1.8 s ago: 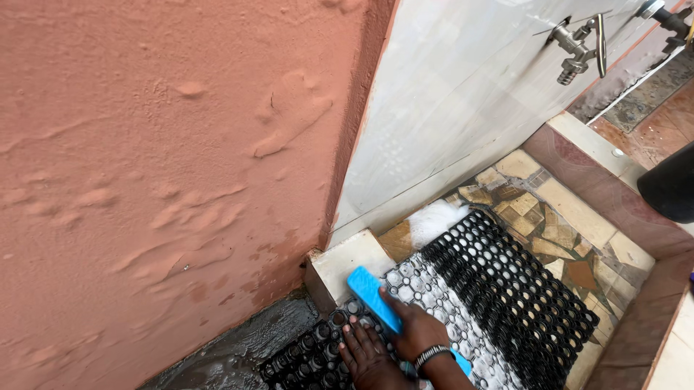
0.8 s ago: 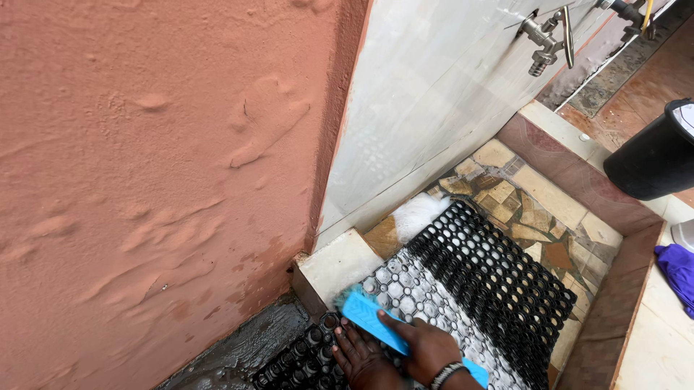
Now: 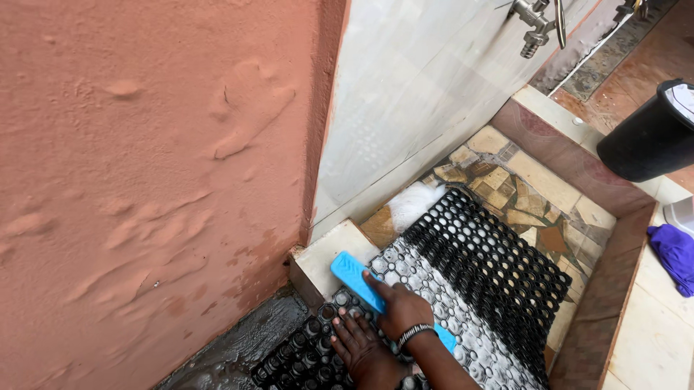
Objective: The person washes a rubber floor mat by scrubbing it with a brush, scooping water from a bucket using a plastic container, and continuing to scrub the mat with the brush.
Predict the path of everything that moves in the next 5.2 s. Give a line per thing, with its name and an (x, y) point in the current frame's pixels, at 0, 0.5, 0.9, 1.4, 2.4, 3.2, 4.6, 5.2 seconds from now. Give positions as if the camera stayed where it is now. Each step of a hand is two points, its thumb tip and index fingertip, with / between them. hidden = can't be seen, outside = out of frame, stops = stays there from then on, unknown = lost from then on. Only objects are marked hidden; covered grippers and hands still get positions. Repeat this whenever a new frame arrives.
blue scrub brush: (388, 303) (386, 314) (406, 289) (395, 288) (389, 310) (397, 283) (464, 349) (427, 342)
right hand: (387, 315)/(369, 277) (387, 327)/(365, 285) (402, 304)/(391, 261) (389, 303)/(377, 262) (388, 325)/(365, 284) (394, 295)/(385, 253) (456, 357)/(450, 313) (422, 345)/(417, 302)

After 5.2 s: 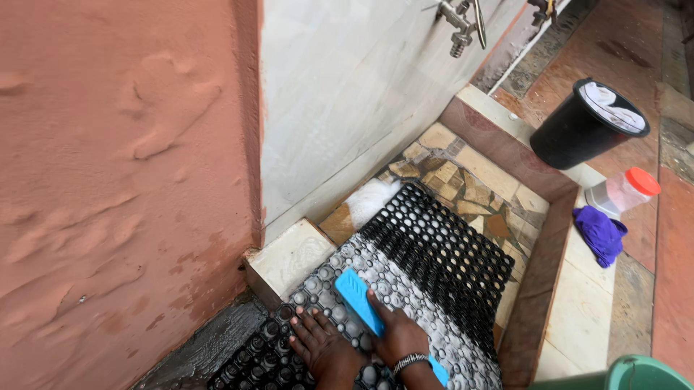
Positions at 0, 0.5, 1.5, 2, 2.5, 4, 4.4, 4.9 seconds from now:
blue scrub brush: (385, 328) (391, 337) (402, 361) (415, 357) (494, 367) outside outside outside
black perforated rubber mat: (390, 295) (390, 295) (390, 295) (390, 295) (390, 295) (400, 315) (400, 315) (395, 312)
left hand: (373, 354)/(307, 310) (378, 352)/(307, 310) (378, 352)/(309, 311) (378, 356)/(308, 312) (375, 355)/(319, 311) outside/(400, 378) outside/(407, 384) outside/(407, 381)
right hand: (380, 332)/(374, 291) (386, 352)/(378, 305) (403, 371)/(383, 327) (406, 377)/(399, 322) outside/(524, 345) outside outside outside/(562, 389)

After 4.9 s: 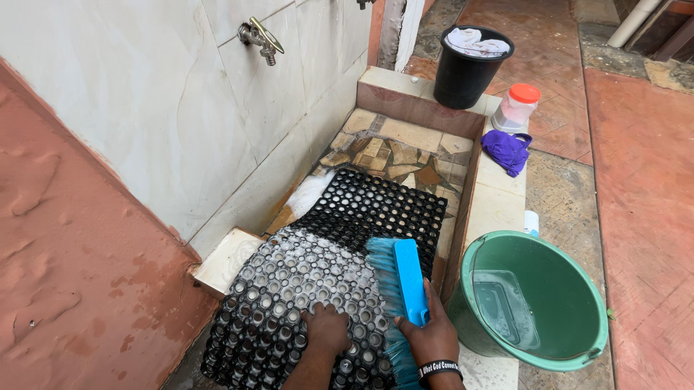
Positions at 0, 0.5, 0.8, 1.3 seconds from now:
blue scrub brush: (408, 310) (406, 311) (407, 310) (374, 300)
black perforated rubber mat: (325, 275) (313, 295) (304, 300) (302, 278)
left hand: (348, 349)/(342, 323) outside/(299, 362) (299, 373)/(294, 360) (328, 331)/(299, 303)
right hand: (397, 321)/(432, 280) (393, 320)/(427, 274) (398, 320)/(428, 273) (377, 320)/(370, 275)

